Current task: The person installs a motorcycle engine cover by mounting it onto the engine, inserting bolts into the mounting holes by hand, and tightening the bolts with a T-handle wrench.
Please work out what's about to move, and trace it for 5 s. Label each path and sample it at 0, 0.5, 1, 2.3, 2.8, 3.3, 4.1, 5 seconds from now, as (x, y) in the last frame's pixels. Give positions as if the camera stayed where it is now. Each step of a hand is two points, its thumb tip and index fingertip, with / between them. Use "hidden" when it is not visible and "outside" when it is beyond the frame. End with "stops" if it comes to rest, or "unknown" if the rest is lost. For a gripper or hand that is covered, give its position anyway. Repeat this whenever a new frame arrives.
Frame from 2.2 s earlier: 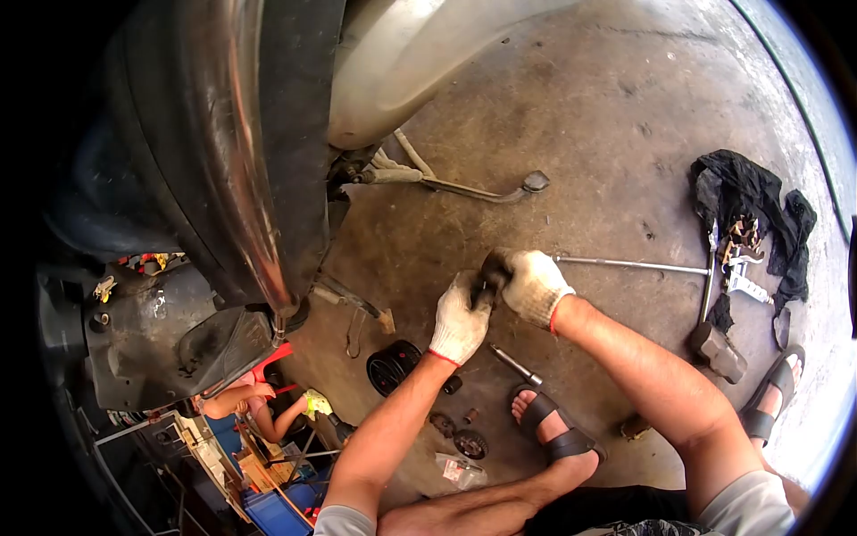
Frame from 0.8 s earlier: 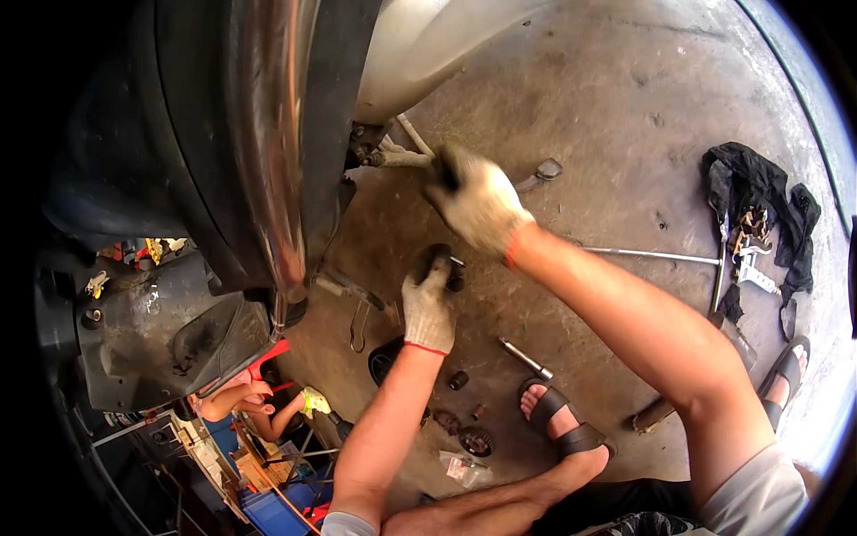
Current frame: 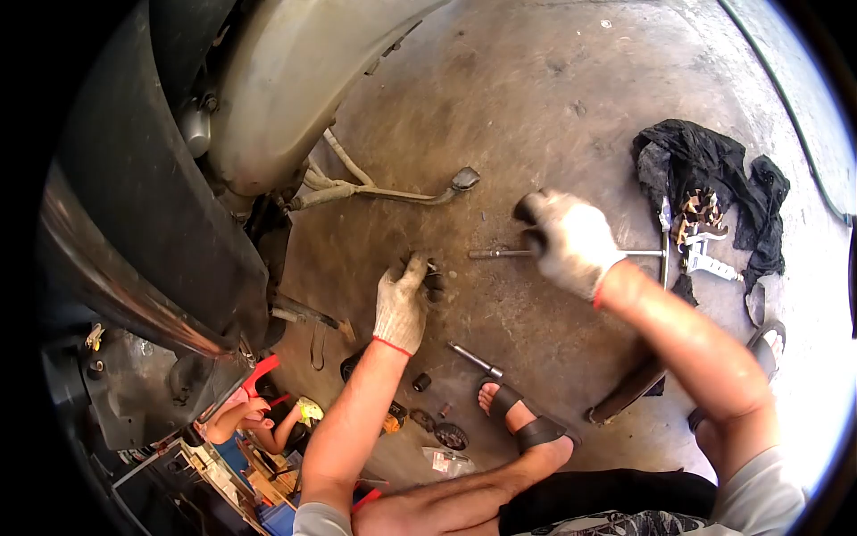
steel T-handle socket wrench: (629, 252) (561, 260) (497, 265) (405, 316) (358, 252) (342, 235) (329, 251) (326, 252)
small metal bolt: (431, 267) (396, 257) (361, 243) (273, 217) (228, 158) (221, 158) (212, 175) hidden
left hand: (422, 255)/(427, 258) (387, 251)/(396, 247) (354, 245)/(361, 230) (291, 235)/(307, 224) (299, 227)/(254, 196) (313, 222)/(247, 205) (313, 227)/(254, 212) (278, 256)/(258, 223)
right hand: (534, 236)/(529, 218) (604, 267)/(588, 253) (555, 287)/(523, 263) (467, 362)/(442, 350) (415, 341)/(409, 366) (367, 279)/(341, 306) (353, 314)/(339, 316) (337, 297)/(328, 328)

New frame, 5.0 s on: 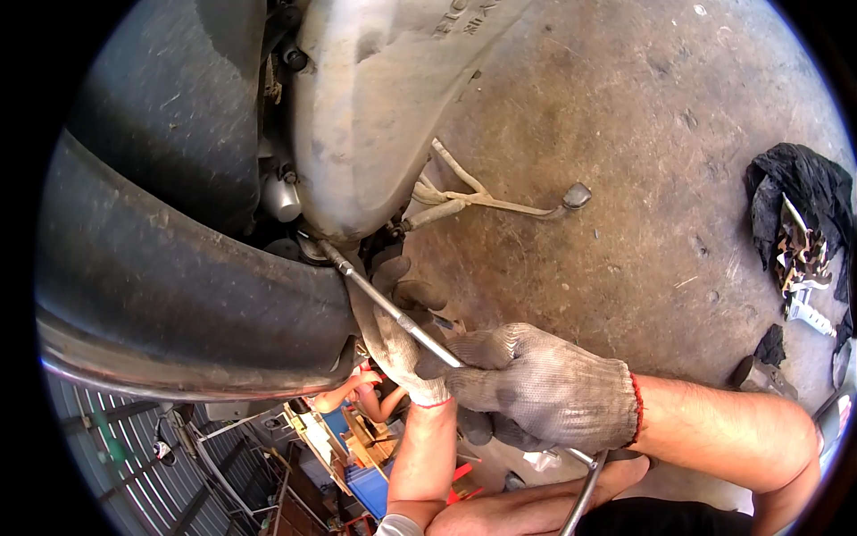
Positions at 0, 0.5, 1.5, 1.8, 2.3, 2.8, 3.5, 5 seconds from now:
steel T-handle socket wrench: (423, 338) (424, 335) (430, 320) (438, 315) (435, 324) (475, 327) (455, 339) (438, 339)
left hand: (384, 311)/(364, 264) (404, 299)/(354, 264) (350, 281)/(366, 276) (354, 280)/(371, 277) (353, 286)/(365, 288) (347, 277)/(363, 283) (343, 281)/(360, 283) (331, 279)/(347, 288)
right hand: (432, 382)/(427, 392) (433, 383)/(436, 393) (480, 389)/(479, 383) (475, 374)/(467, 361) (450, 365)/(444, 356) (596, 438)/(585, 354) (573, 425)/(547, 385) (549, 426)/(512, 387)

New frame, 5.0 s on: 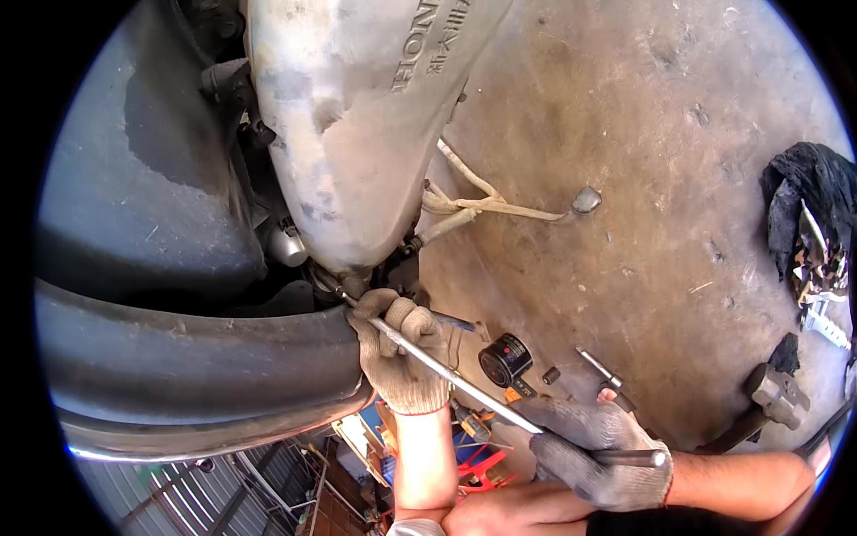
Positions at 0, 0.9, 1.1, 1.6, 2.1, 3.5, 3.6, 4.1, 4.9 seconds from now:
steel T-handle socket wrench: (442, 370) (441, 400) (423, 416) (397, 435) (427, 447) (440, 474) (442, 469) (440, 459) (443, 447)
left hand: (343, 315)/(358, 323) (371, 367)/(391, 300) (350, 365)/(370, 296) (437, 503)/(502, 476) (433, 492)/(492, 475) (394, 441)/(459, 438) (395, 436)/(459, 431) (387, 423)/(447, 415) (370, 411)/(425, 405)
right hand: (543, 449)/(511, 411) (569, 502)/(532, 470) (534, 517)/(500, 490) outside/(462, 510) outside outside outside outside outside/(521, 529)

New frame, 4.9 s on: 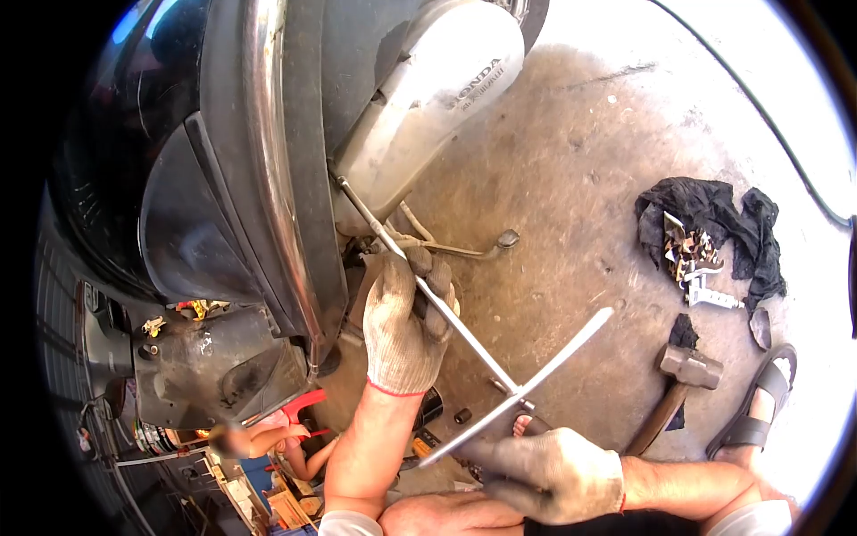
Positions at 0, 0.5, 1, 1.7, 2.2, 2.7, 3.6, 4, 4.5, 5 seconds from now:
steel T-handle socket wrench: (434, 297) (422, 292) (422, 293) (421, 284) (421, 294) (411, 301) (479, 287) (483, 285) (488, 287) (480, 282)
left hand: (387, 256)/(424, 264) (383, 255)/(418, 263) (378, 256)/(417, 264) (381, 248)/(420, 254) (377, 248)/(414, 261) (367, 259)/(407, 261) (465, 261)/(487, 275) (470, 260)/(490, 272) (514, 304)/(530, 321) (500, 286)/(521, 305)
right hand: (509, 474)/(490, 436) (543, 392)/(550, 363) (515, 421)/(528, 372) (476, 377)/(466, 321) (593, 353)/(599, 263) (453, 407)/(449, 334) (520, 355)/(512, 326) (543, 376)/(541, 351) (567, 361)/(570, 333) (548, 393)/(546, 348)

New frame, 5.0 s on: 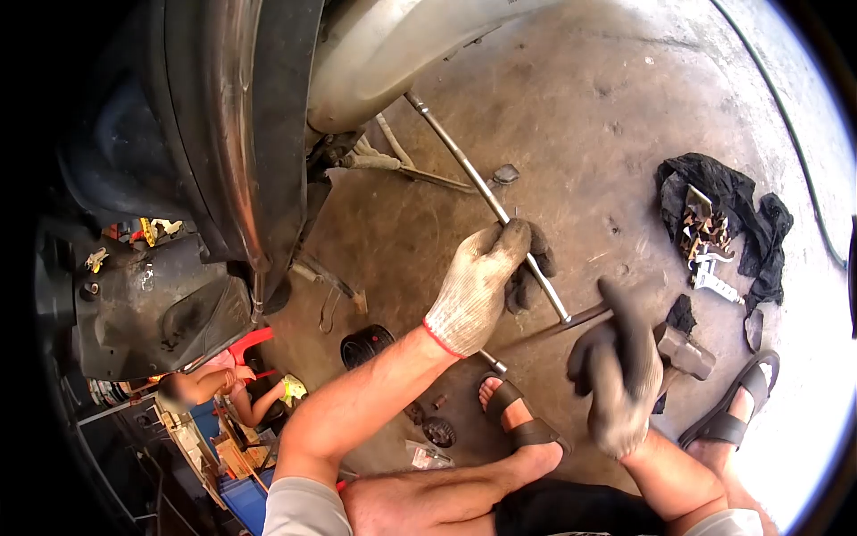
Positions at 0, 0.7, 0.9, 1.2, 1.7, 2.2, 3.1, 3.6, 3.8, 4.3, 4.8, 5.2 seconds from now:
steel T-handle socket wrench: (497, 209) (500, 202) (491, 199) (490, 200) (487, 197) (493, 206) (484, 205) (535, 186) (556, 169) (573, 151) (576, 159) (589, 146)
left hand: (523, 218)/(542, 249) (515, 198)/(531, 227) (507, 196)/(523, 226) (497, 194)/(517, 222) (489, 187)/(513, 217) (488, 176)/(508, 205) (480, 183)/(505, 203) (538, 183)/(556, 209) (570, 165)/(585, 195) (587, 130)/(603, 166) (626, 179)/(634, 219) (627, 163)/(636, 204)
right hand: (568, 365)/(572, 308) (542, 389)/(537, 337) (568, 357)/(574, 309) (555, 361)/(561, 299) (565, 358)/(573, 296) (616, 325)/(629, 314) (513, 295)/(512, 269) (565, 300)/(557, 279) (595, 284)/(585, 265) (640, 278)/(646, 257) (658, 296)/(644, 267) (697, 307)/(684, 250)

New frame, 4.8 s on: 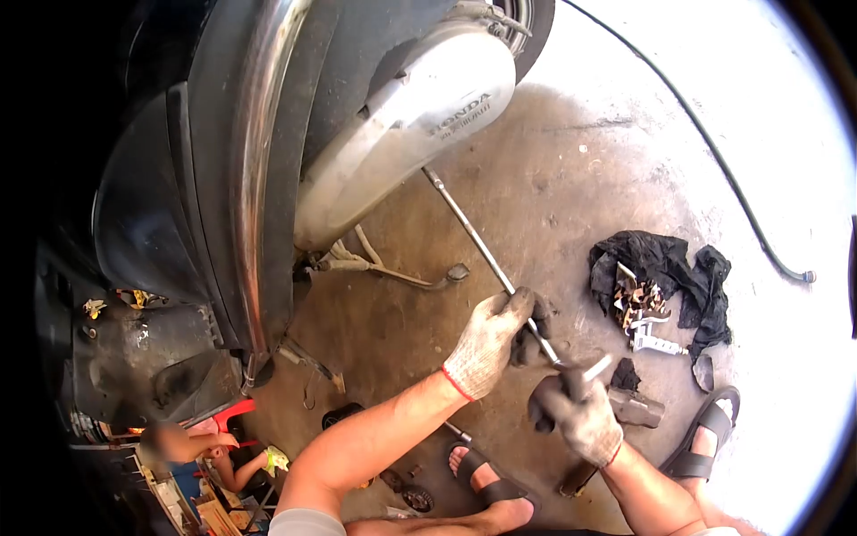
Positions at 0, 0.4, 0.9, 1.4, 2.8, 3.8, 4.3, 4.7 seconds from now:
left hand: (531, 282)/(545, 310) (531, 270)/(545, 298) (526, 258)/(540, 282) (514, 253)/(528, 277) (523, 274)/(534, 298) (502, 255)/(520, 282) (503, 244)/(522, 272) (499, 249)/(522, 269)
right hand: (571, 368)/(563, 344) (597, 374)/(584, 331) (568, 381)/(566, 337) (541, 423)/(522, 394) (548, 409)/(531, 380) (577, 349)/(581, 313) (601, 353)/(598, 341) (521, 338)/(525, 317)

